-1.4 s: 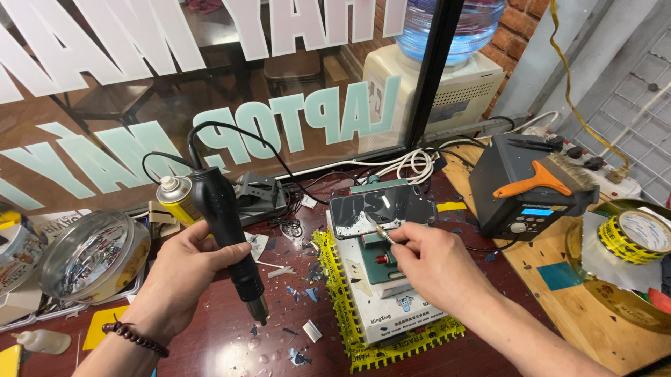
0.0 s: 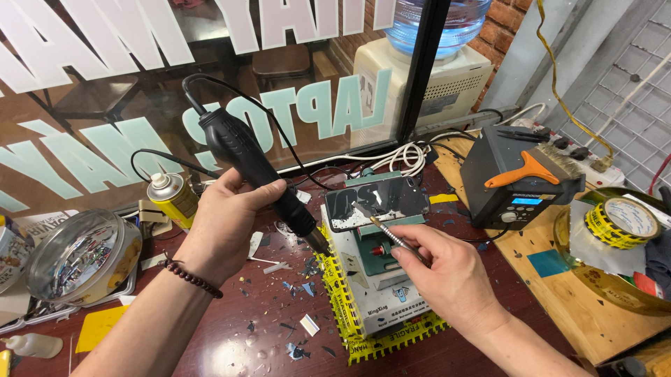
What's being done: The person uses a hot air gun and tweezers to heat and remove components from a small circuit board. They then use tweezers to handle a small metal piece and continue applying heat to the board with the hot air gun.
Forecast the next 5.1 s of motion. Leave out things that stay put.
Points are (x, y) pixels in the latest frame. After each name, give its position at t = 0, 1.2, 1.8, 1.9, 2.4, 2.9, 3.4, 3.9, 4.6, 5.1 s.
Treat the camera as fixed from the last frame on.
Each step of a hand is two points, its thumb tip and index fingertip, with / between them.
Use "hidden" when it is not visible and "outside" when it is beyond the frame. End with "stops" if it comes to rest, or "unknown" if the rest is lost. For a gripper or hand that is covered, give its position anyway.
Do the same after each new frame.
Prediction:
black hot air gun: (257, 173) (538, 198) (588, 188) (587, 183) (574, 185) (584, 192) (584, 192) hidden hidden hidden
metal craft knife handle: (402, 244) (601, 221) (632, 210) (627, 208) (606, 210) (569, 206) (436, 247) (198, 288) (12, 344) (29, 333)
small worn knife blade: (371, 217) (606, 187) (645, 182) (640, 177) (608, 184) (567, 178) (423, 178) (201, 250) hidden hidden
left hand: (279, 186)/(275, 177) (533, 188)/(576, 160) (510, 192)/(504, 175) (505, 193)/(500, 180) (494, 186)/(490, 179) (561, 196)/(551, 216) (440, 214)/(449, 226) (208, 293)/(220, 300) (90, 316)/(75, 261) (109, 309)/(104, 242)
right hand: (397, 254)/(395, 227) (543, 228)/(539, 213) (598, 205)/(596, 204) (596, 202)/(593, 202) (580, 210)/(581, 212) (570, 226)/(554, 231) (464, 256)/(458, 260) (249, 300)/(241, 309) (98, 294)/(100, 311) (123, 269)/(120, 282)

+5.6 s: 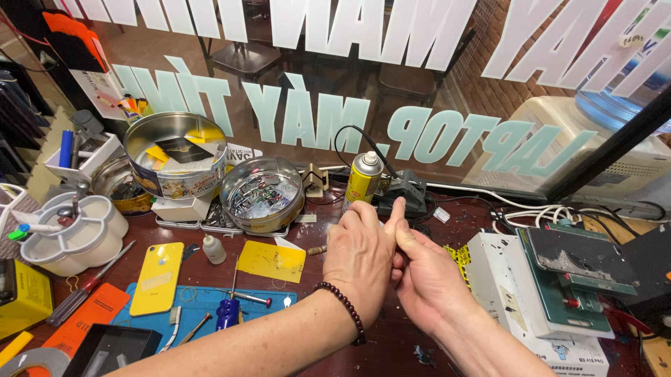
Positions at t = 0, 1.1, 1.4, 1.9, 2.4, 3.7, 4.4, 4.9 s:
metal craft knife handle: (319, 249) (327, 266) (325, 267) (272, 267) (269, 326) (412, 244) hidden hidden
curved metal tweezers: outside outside outside outside outside (417, 235) (411, 241) (405, 238)
small worn knife blade: hidden hidden hidden hidden hidden (426, 223) (432, 244) (422, 240)
left hand: (382, 250)/(399, 196) (379, 286)/(379, 219) (381, 287)/(378, 218) (280, 281)/(276, 292) (277, 340)/(270, 339) (419, 255)/(419, 264) (422, 269)/(413, 280) (408, 261)/(408, 273)
right hand: (403, 222)/(389, 234) (392, 236)/(377, 221) (393, 238)/(377, 223) (390, 269)/(382, 269) (406, 301)/(399, 303) (446, 261)/(425, 259) (437, 264)/(429, 276) (429, 262)/(420, 275)

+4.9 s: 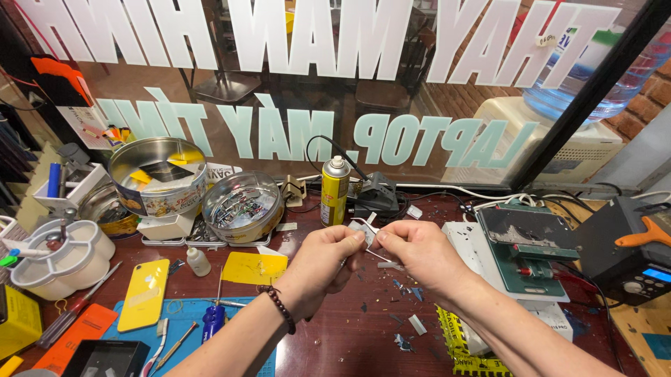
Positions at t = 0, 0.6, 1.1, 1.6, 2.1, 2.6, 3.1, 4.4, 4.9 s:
curved metal tweezers: (371, 228) (370, 237) (373, 268) (365, 265) (367, 261) (380, 236) (398, 229) (375, 253) (370, 252)
small worn knife blade: (371, 218) (369, 228) (371, 243) (373, 257) (377, 254) (391, 230) hidden hidden hidden
left hand: (360, 237)/(362, 248) (358, 240)/(354, 257) (367, 264)/(368, 277) (365, 267)/(365, 277) (369, 257)/(365, 264) (381, 237)/(381, 254) (385, 222)/(380, 237) (372, 224)/(367, 235) (372, 219)/(370, 230)
right hand: (381, 238)/(376, 251) (375, 244)/(372, 256) (380, 265)/(375, 277) (372, 266)/(369, 282) (375, 262)/(375, 279) (390, 239)/(389, 256) (399, 227)/(394, 235) (501, 231)/(475, 238) (599, 199)/(587, 202)

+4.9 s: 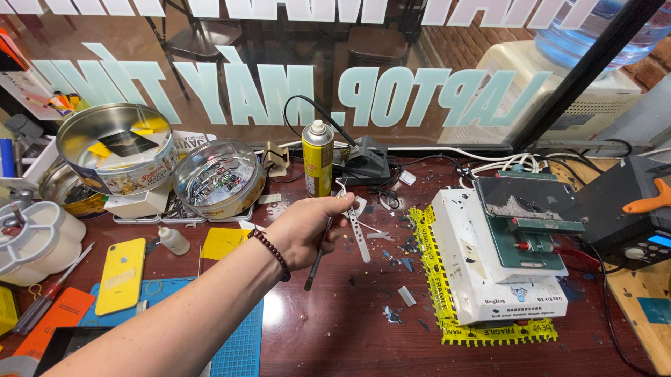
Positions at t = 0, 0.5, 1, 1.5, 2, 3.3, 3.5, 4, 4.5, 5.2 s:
metal craft knife handle: (318, 257) (315, 257) (326, 266) (327, 279) (321, 282) (353, 230) (353, 231) (351, 234) (350, 236) (349, 242)
curved metal tweezers: (355, 227) (355, 229) (365, 239) (367, 251) (365, 252) (356, 221) (359, 221) (362, 222) (360, 226) (357, 229)
left hand: (352, 198)/(349, 209) (350, 198)/(345, 210) (360, 206)/(352, 219) (359, 217)/(360, 232) (350, 226)/(351, 245) (356, 237)/(355, 247) (356, 238)/(344, 251) (349, 242)/(342, 250) (343, 245)/(332, 250) (343, 253)/(333, 258)
right hand: (619, 171)/(602, 173) (605, 171)/(595, 170) (480, 202)/(462, 195) (368, 248)/(356, 243) (365, 256)/(360, 246) (362, 225)/(364, 245) (364, 224)/(363, 243) (366, 224)/(363, 244) (365, 227)/(364, 246) (365, 234)/(364, 250)

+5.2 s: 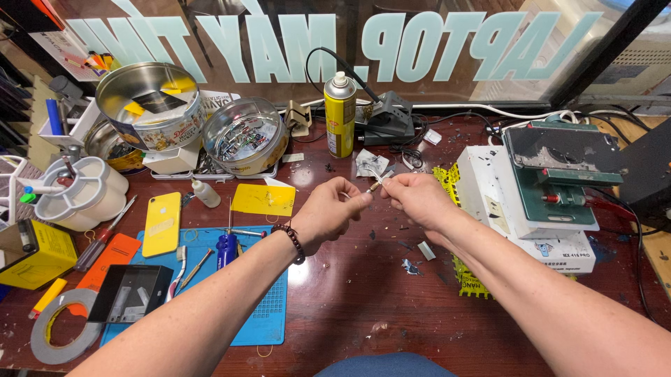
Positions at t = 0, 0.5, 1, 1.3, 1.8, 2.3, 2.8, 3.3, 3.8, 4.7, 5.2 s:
metal craft knife handle: (370, 190) (360, 185) (351, 187) (351, 189) (327, 210) (327, 189) (320, 221) (314, 213) (308, 218) (266, 226) (155, 266)
curved metal tweezers: (379, 179) (370, 172) (361, 171) (363, 173) (374, 165) (355, 171) (382, 155) (364, 169) (378, 169) (350, 175) (322, 195)
small black box tray: (131, 293) (131, 293) (131, 293) (131, 293) (131, 293) (131, 293) (131, 293) (131, 293) (131, 293) (131, 293) (120, 285)
small worn knife blade: (386, 176) (368, 178) (360, 178) (360, 180) (369, 171) (379, 162) (388, 152) (358, 181) hidden hidden hidden
left hand: (364, 200)/(355, 205) (354, 194)/(353, 201) (347, 188)/(353, 202) (351, 197)/(346, 208) (330, 189)/(338, 201) (349, 171)/(349, 187) (341, 187)/(346, 205) (331, 184)/(339, 188) (331, 195)/(329, 201) (279, 198)/(282, 204) (160, 282)/(151, 280)
right hand: (386, 184)/(384, 199) (377, 174)/(375, 190) (369, 175)/(368, 190) (369, 177)/(367, 191) (377, 167)/(375, 185) (361, 173)/(357, 191) (384, 159)/(384, 175) (368, 175)/(366, 190) (383, 173)/(382, 184) (346, 186)/(354, 193) (317, 207)/(324, 213)

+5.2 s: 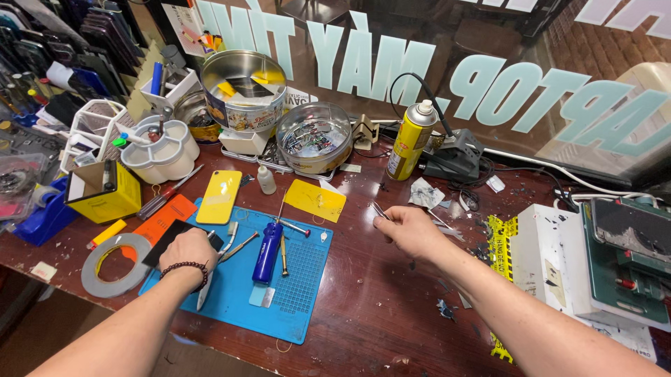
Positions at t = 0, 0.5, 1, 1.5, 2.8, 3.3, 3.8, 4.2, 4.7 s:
metal craft knife handle: (210, 235) (255, 200) (296, 169) hidden (416, 218) (417, 207) (413, 194) (416, 190) (407, 198)
curved metal tweezers: (382, 213) (403, 203) (425, 211) (418, 215) (468, 196) (470, 194) (466, 206) (474, 190) (475, 183)
small black box tray: (178, 243) (317, 180) (327, 194) stops
small flat silver blade: hidden hidden hidden hidden (442, 202) (445, 190) (447, 185) (450, 181) (441, 182)
left hand: (211, 251)/(203, 246) (320, 205)/(322, 205) (315, 160)/(319, 165) (326, 193)/(319, 188) (435, 179)/(437, 196) (439, 163)/(448, 183) (442, 167)/(450, 181) (444, 163)/(449, 177) (434, 172)/(432, 182)
right hand: (375, 222)/(378, 230) (397, 213)/(401, 227) (417, 216)/(418, 229) (411, 221)/(412, 234) (447, 208)/(447, 200) (451, 201)/(451, 199) (457, 192)/(451, 193) (456, 188)/(453, 184) (449, 190)/(450, 192)

